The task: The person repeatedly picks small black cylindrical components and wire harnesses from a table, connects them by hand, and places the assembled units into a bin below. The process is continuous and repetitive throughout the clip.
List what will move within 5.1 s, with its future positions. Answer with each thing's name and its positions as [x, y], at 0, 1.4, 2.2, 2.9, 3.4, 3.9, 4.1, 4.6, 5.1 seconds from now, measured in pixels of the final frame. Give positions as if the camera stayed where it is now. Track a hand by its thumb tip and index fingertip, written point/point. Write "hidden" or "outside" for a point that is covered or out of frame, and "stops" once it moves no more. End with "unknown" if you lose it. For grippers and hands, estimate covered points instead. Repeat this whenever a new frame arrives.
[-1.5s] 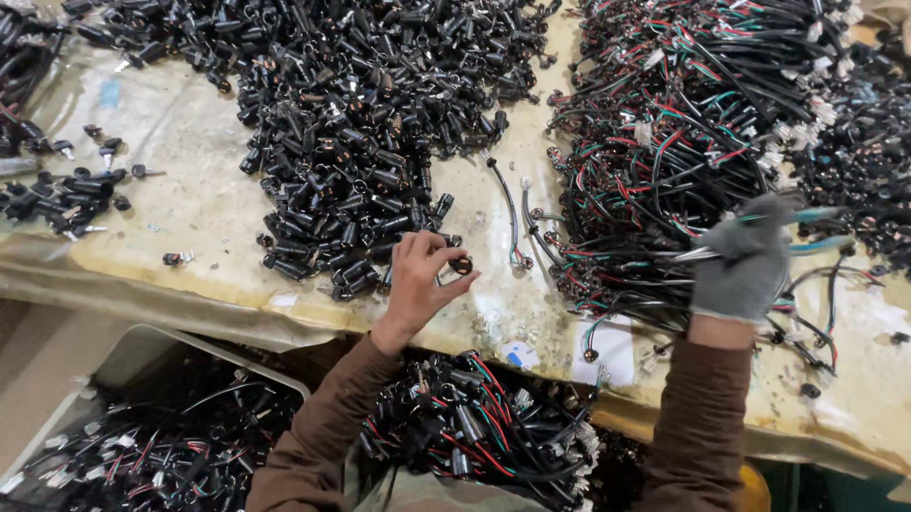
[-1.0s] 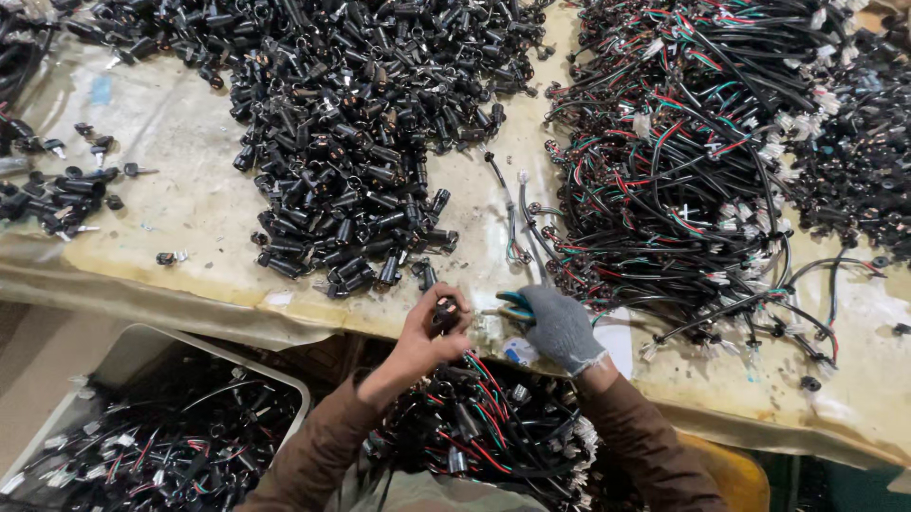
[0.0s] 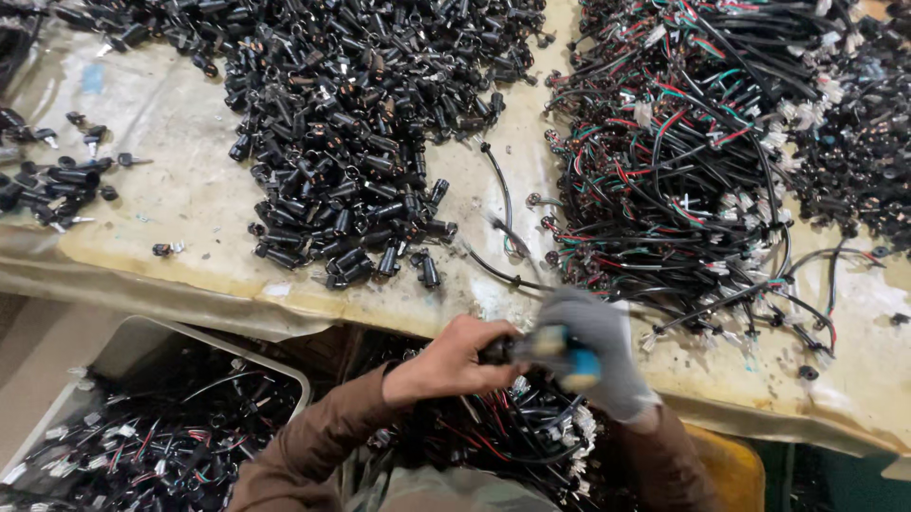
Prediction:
blue-handled pliers: [567, 358] [523, 273] [473, 282] [467, 284] [444, 300] [475, 294] [518, 351] [639, 369] [653, 371]
black lock cylinder: [427, 269] [427, 269] [409, 282] [401, 342] [397, 377] [425, 315] [460, 351] [518, 381] [518, 400]
black wire harness: [505, 193] [505, 193] [486, 204] [489, 213] [491, 242] [491, 248] [465, 281] [494, 317] [518, 333]
left hand: [511, 371]/[511, 351] [453, 474]/[501, 448] [432, 284]/[410, 269] [399, 335]/[411, 341] [421, 414]/[434, 369] [462, 329]/[464, 302] [485, 369]/[492, 335] [519, 402]/[509, 382] [539, 419]/[521, 395]
right hand: [530, 350]/[547, 328] [531, 260]/[520, 254] [480, 274]/[468, 266] [467, 290]/[455, 272] [435, 320]/[441, 299] [464, 307]/[461, 290] [499, 360]/[495, 344] [634, 361]/[608, 371] [646, 363]/[609, 383]

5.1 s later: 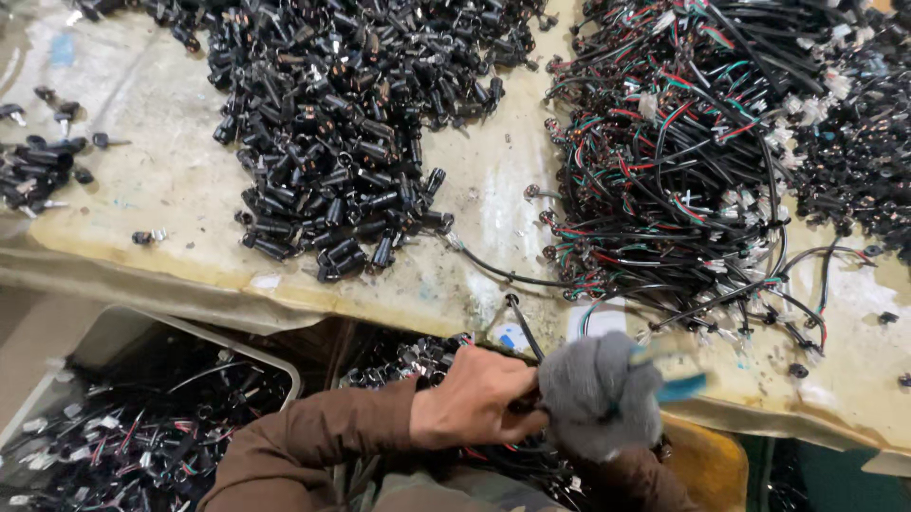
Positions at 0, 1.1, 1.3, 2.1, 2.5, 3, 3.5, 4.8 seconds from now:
blue-handled pliers: [666, 373] [572, 247] [641, 197] [504, 273] [504, 287] [551, 289] [540, 329] [730, 227]
black lock cylinder: [436, 222] [468, 218] [470, 212] [458, 280] [454, 292] [477, 308] [492, 335] hidden
black wire harness: hidden hidden [646, 131] [549, 234] [547, 234] [527, 255] [441, 318] hidden
left hand: [542, 414]/[525, 390] [461, 234]/[454, 217] [465, 222]/[461, 204] [468, 303]/[472, 276] [456, 279]/[468, 283] [500, 320]/[506, 307] [513, 357]/[499, 336] [434, 426]/[483, 400]
right hand: [660, 365]/[618, 383] [546, 250]/[562, 243] [598, 203]/[605, 211] [497, 294]/[510, 275] [511, 297]/[509, 279] [516, 298]/[534, 289] [503, 335]/[525, 321] [699, 201]/[716, 205]

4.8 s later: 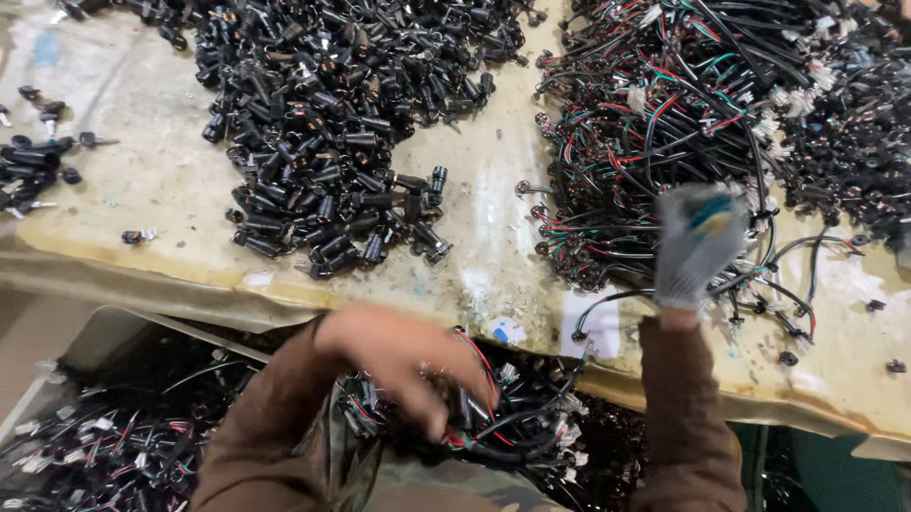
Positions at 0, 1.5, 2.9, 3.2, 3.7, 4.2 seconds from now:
blue-handled pliers: [709, 216] [529, 319] [657, 348] [609, 312] [563, 284] [531, 291]
black lock cylinder: [437, 179] [478, 325] [531, 357] hidden hidden hidden
black lock cylinder: [430, 240] [430, 240] [430, 240] [430, 240] [424, 245] [462, 240]
black wire harness: hidden [500, 268] [536, 289] hidden hidden hidden
left hand: [425, 423]/[474, 395] [496, 344]/[488, 322] [522, 362]/[518, 345] [425, 479]/[481, 469] [420, 243]/[434, 221] [469, 260]/[461, 231]
right hand: [679, 192]/[695, 195] [493, 305]/[508, 291] [651, 351]/[609, 354] [591, 326]/[595, 303] [544, 283]/[552, 272] [524, 304]/[537, 284]

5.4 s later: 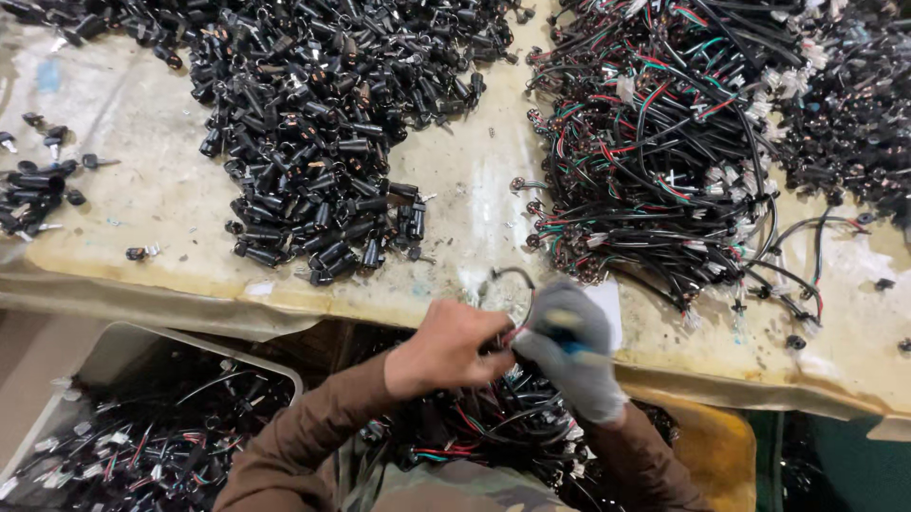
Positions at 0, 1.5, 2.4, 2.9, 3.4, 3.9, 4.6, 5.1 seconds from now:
blue-handled pliers: [572, 338] [577, 232] [496, 293] [666, 332] [530, 333] [653, 382] [525, 227] [492, 279]
black lock cylinder: [416, 222] [416, 222] [468, 259] [487, 316] [482, 343] [518, 401] hidden hidden
black lock cylinder: hidden hidden hidden hidden hidden hidden [401, 209] [426, 209]
black wire harness: hidden hidden [556, 257] [589, 223] [478, 286] [534, 323] hidden hidden
left hand: [510, 363]/[501, 343] [429, 490]/[487, 454] [471, 261]/[477, 240] [496, 312]/[507, 315] [499, 361]/[487, 337] [533, 430]/[532, 394] [457, 455]/[499, 410] [428, 221]/[420, 202]
right hand: [499, 344]/[526, 345] [564, 229]/[580, 207] [495, 302]/[504, 289] [587, 290]/[608, 294] [495, 326]/[510, 314] [655, 399]/[606, 403] [524, 222]/[527, 213] [491, 288]/[495, 266]

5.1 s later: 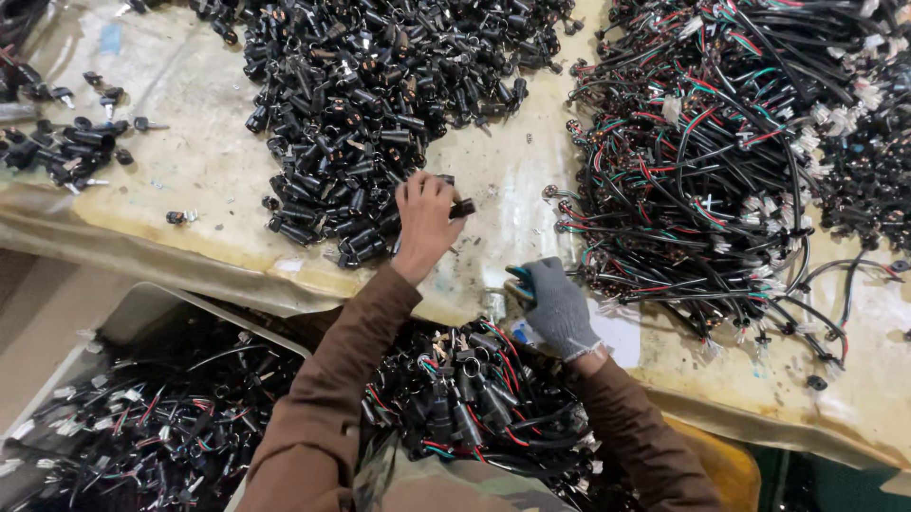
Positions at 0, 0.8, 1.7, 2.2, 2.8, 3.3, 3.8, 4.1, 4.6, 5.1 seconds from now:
blue-handled pliers: [518, 284] [598, 374] [680, 378] [664, 334] [530, 269] [530, 277] [538, 308] [573, 316] [562, 339] [692, 409]
black lock cylinder: [460, 209] [525, 350] [547, 421] [548, 381] hidden hidden hidden hidden hidden hidden
black lock cylinder: [441, 181] [441, 181] [441, 181] [441, 181] [441, 181] [492, 187] [510, 306] [519, 321] [518, 342] [552, 406]
black wire harness: [584, 262] [591, 259] [564, 339] [558, 313] hidden hidden hidden hidden hidden hidden
black wire harness: hidden hidden hidden hidden hidden hidden [593, 261] [586, 272] [530, 286] [596, 358]
left hand: [460, 221]/[454, 201] [538, 373]/[538, 349] [558, 445]/[553, 411] [555, 403]/[551, 374] [500, 300]/[523, 271] [495, 202]/[490, 178] [509, 279]/[518, 297] [534, 343]/[538, 324] [525, 361]/[515, 336] [557, 435]/[559, 400]
right hand: [517, 293]/[523, 272] [560, 360]/[572, 341] [691, 380]/[638, 397] [637, 332]/[612, 341] [524, 280]/[532, 269] [536, 284]/[540, 267] [537, 321]/[538, 300] [546, 315]/[555, 304] [527, 339]/[541, 331] [677, 423]/[632, 422]

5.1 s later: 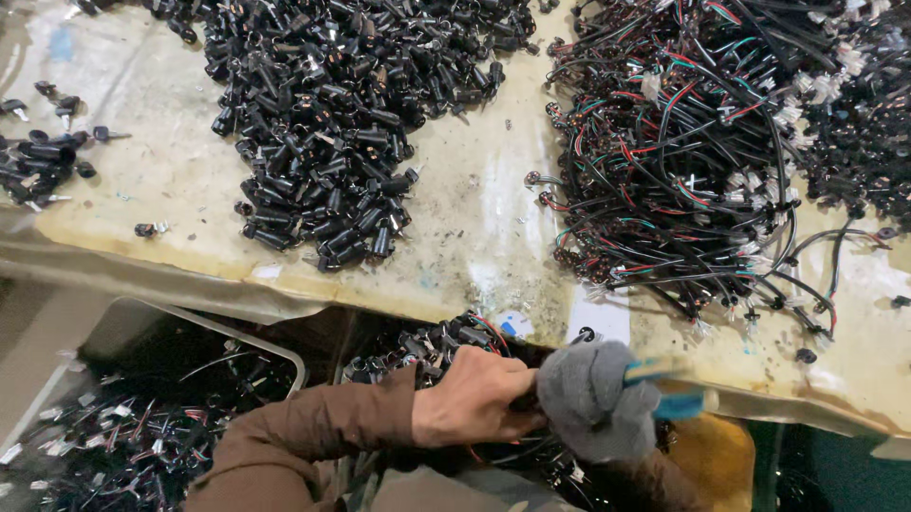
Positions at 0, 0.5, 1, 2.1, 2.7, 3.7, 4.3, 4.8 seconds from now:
blue-handled pliers: [666, 388] [685, 348] [664, 366] [504, 274] [499, 284] [563, 330] [643, 345] [497, 212]
black lock cylinder: [525, 397] [507, 362] [515, 386] hidden hidden hidden hidden hidden
black lock cylinder: hidden hidden hidden [396, 183] [470, 258] [492, 331] [522, 369] hidden
black wire harness: [572, 343] [555, 330] [550, 328] hidden hidden hidden hidden hidden
black wire harness: hidden hidden hidden [548, 226] [549, 237] [519, 270] [532, 292] hidden
left hand: [540, 422]/[540, 386] [537, 380]/[540, 354] [539, 398]/[527, 378] [411, 213]/[389, 203] [445, 239]/[481, 255] [514, 346]/[505, 327] [538, 390]/[534, 356] [449, 446]/[503, 417]
right hand: [651, 403]/[609, 405] [684, 361]/[631, 358] [660, 372]/[613, 380] [505, 273]/[505, 264] [498, 281]/[503, 266] [509, 331]/[526, 313] [626, 358]/[587, 369] [503, 216]/[511, 212]

